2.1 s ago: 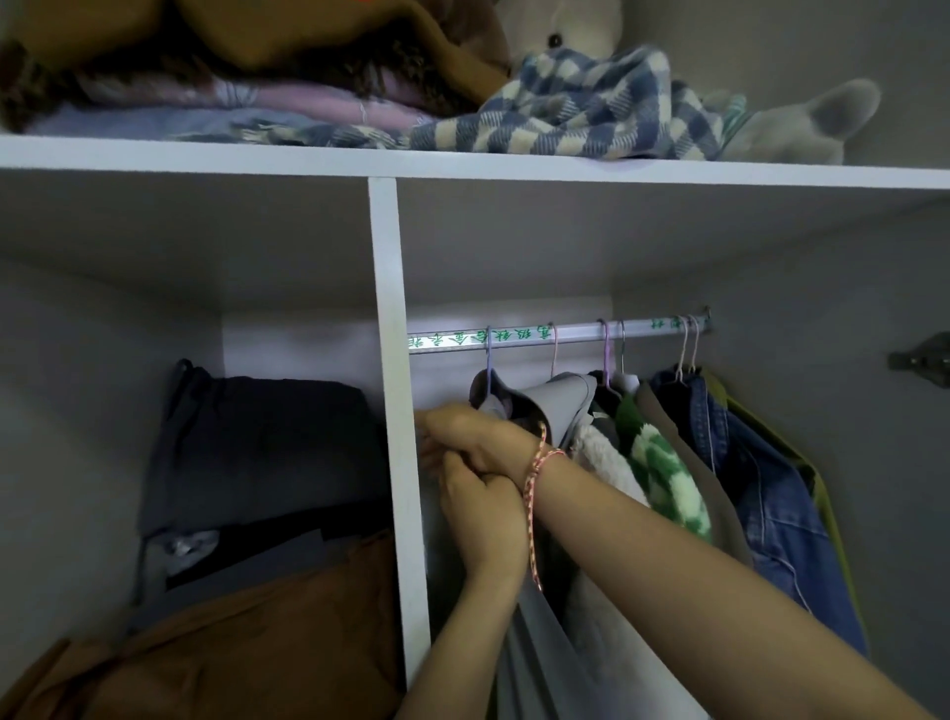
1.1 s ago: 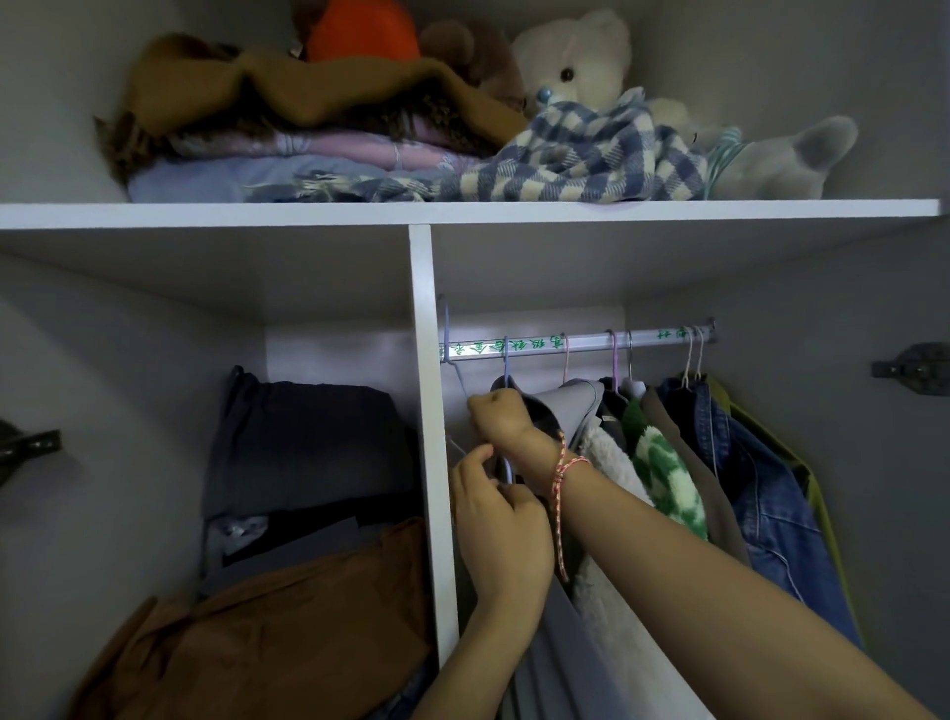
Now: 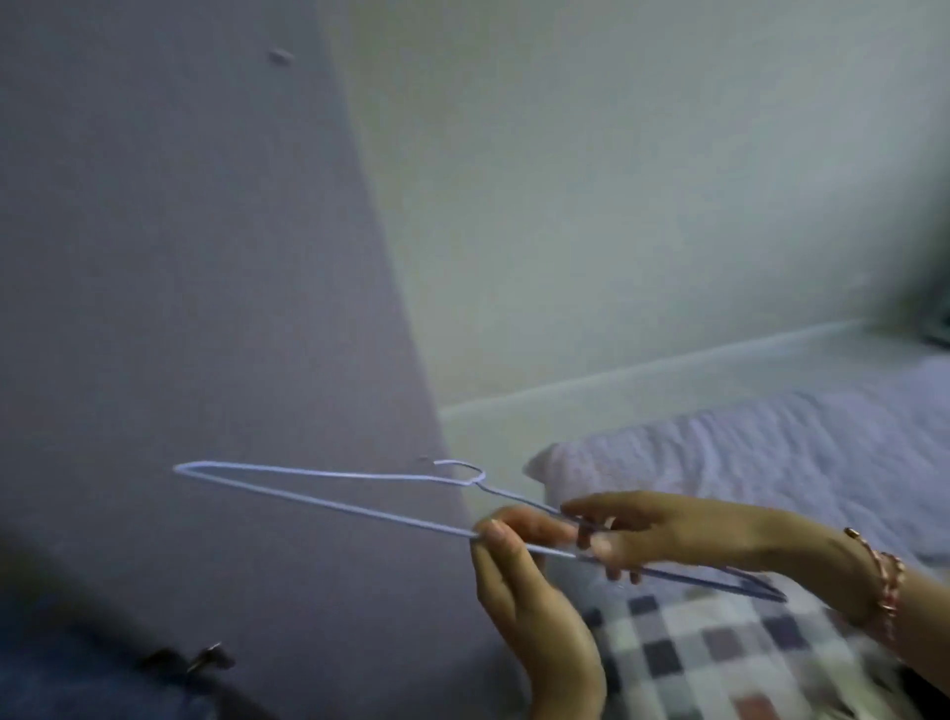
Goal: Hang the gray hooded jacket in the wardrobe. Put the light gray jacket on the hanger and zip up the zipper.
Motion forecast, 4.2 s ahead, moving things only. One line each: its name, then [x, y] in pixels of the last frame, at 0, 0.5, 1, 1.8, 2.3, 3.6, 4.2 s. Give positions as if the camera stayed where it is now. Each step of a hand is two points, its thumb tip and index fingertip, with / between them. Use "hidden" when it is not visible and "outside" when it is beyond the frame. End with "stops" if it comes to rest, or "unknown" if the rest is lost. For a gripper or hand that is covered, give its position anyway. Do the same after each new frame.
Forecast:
light blue wire hanger: [475, 508] [809, 636] outside outside stops
left hand: [487, 508]/[556, 524] [769, 602]/[799, 628] [849, 651]/[857, 652] outside outside outside outside
right hand: [565, 556]/[550, 494] outside outside outside outside outside outside

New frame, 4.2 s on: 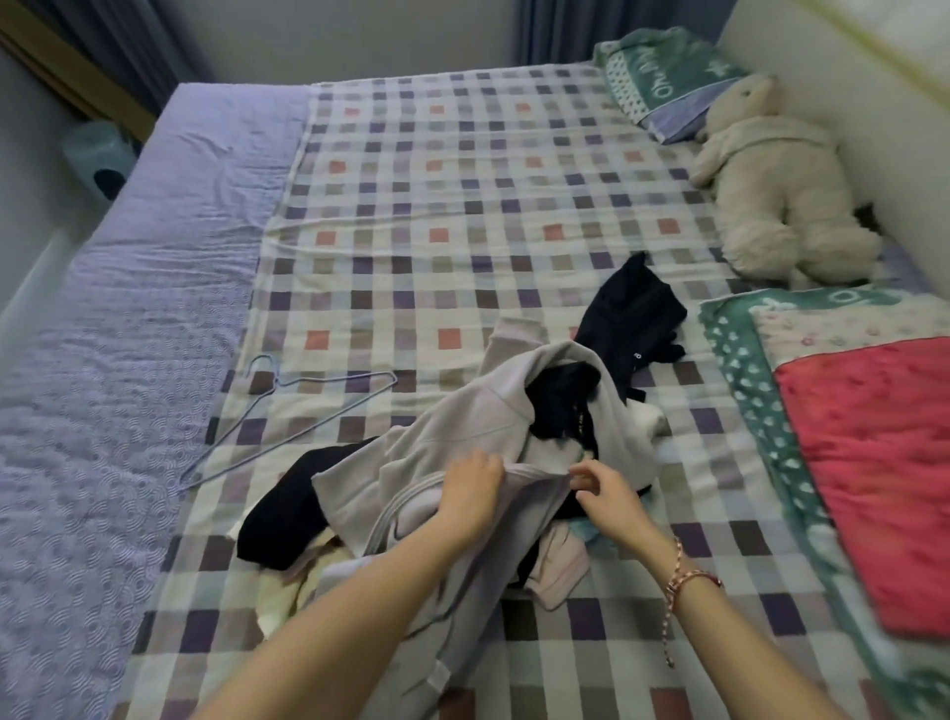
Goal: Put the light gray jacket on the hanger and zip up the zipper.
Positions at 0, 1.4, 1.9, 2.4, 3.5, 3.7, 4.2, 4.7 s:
light blue wire hanger: [287, 411] [287, 411] [287, 411] [287, 411] [256, 429] [275, 433] [182, 349] [230, 419]
light gray zip-up jacket: [468, 497] [312, 537] [330, 605] [351, 590] [226, 446] [235, 460] [271, 490] [282, 561]
left hand: [492, 469]/[492, 458] outside/[3, 404] outside/[45, 703] [258, 551]/[247, 571] [177, 461]/[197, 476] [193, 493]/[187, 483] [135, 516]/[143, 518] [50, 557]/[42, 595]
right hand: [581, 490]/[569, 471] [348, 477]/[319, 404] [349, 477]/[358, 447] [281, 462]/[321, 446] [262, 393]/[268, 402] [281, 419]/[298, 406] [158, 358]/[163, 342] [188, 349]/[211, 384]

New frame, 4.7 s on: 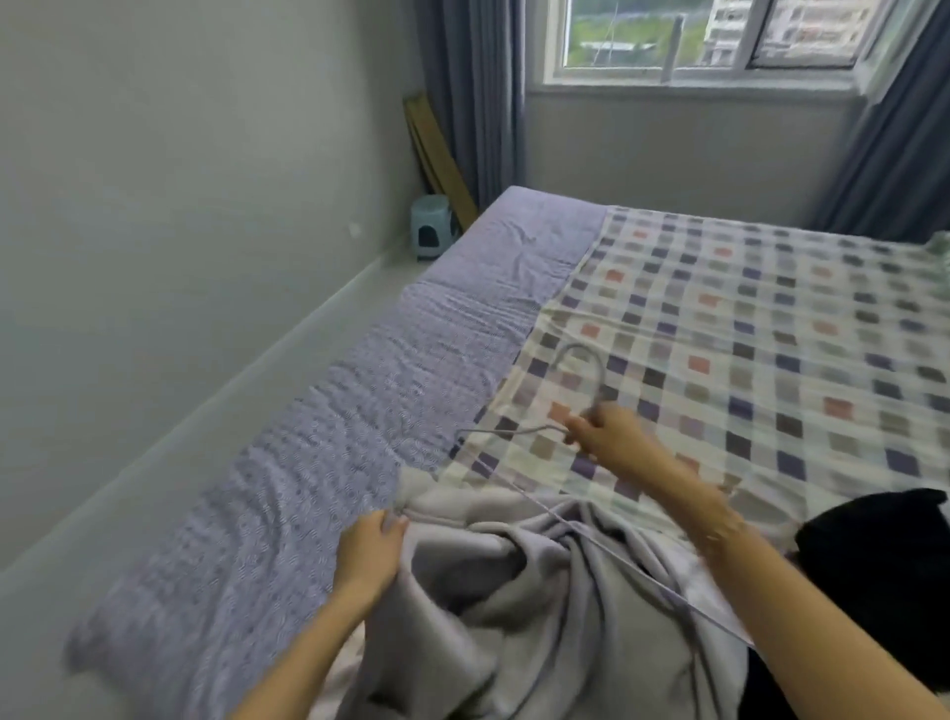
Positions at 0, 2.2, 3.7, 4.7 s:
light blue wire hanger: [586, 482] [442, 459] [515, 414] [543, 454]
light gray zip-up jacket: [542, 616] [492, 630] [528, 497] [533, 604]
left hand: [398, 512]/[394, 539] [320, 474]/[308, 501] [436, 386]/[402, 396] [503, 635]/[499, 618]
right hand: [566, 412]/[567, 444] [641, 353]/[645, 391] [604, 410]/[637, 426] [569, 631]/[569, 610]

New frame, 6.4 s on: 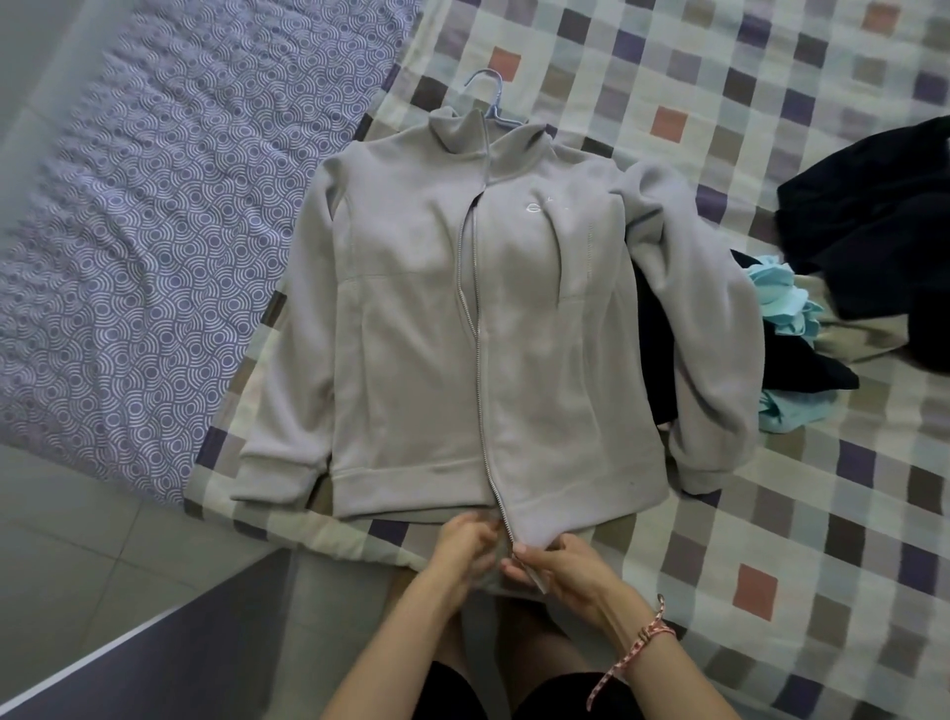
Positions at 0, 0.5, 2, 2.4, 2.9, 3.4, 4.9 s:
light gray zip-up jacket: [490, 334] [488, 331] [488, 336] [488, 342] [478, 358] [469, 343] [468, 225]
left hand: [499, 542]/[503, 518] [493, 483]/[499, 491] [488, 519]/[483, 536] [481, 533]/[475, 547] [442, 572]/[443, 569] [455, 410]/[448, 417] [466, 207]/[460, 225]
right hand: [509, 555]/[504, 551] [520, 530]/[513, 529] [493, 516]/[487, 528] [483, 536]/[483, 561] [474, 405]/[474, 412] [465, 411]/[464, 418] [461, 148]/[479, 141]

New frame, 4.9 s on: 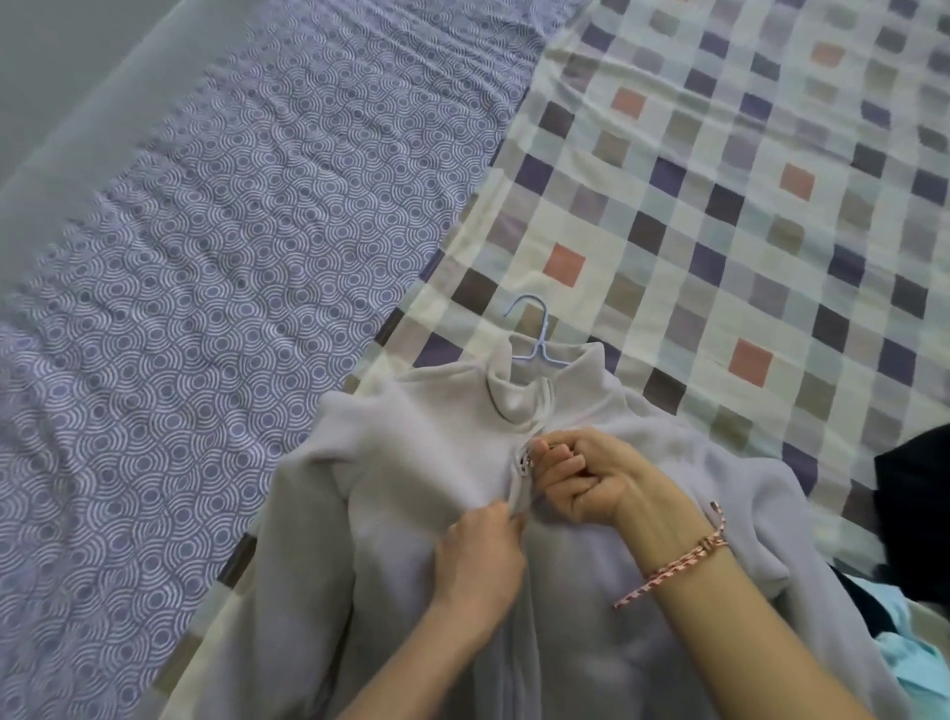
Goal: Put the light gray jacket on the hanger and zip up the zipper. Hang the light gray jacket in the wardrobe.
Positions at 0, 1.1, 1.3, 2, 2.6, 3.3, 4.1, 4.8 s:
light blue wire hanger: [537, 359] [537, 359] [537, 359] [537, 359] [537, 359] [537, 359] [611, 357] hidden
light gray zip-up jacket: [520, 557] [538, 592] [535, 594] [534, 600] [542, 629] [543, 579] [561, 634] hidden
left hand: [515, 505]/[502, 512] [550, 444]/[511, 422] [528, 446]/[495, 446] [515, 441]/[512, 445] [528, 603]/[513, 611] [487, 340]/[481, 358] [677, 212]/[672, 289] unknown
right hand: [523, 459]/[547, 447] [512, 516]/[508, 561] [499, 506]/[486, 558] [513, 547]/[510, 583] [566, 433]/[582, 432] [556, 460]/[565, 495] [731, 371]/[739, 320] unknown

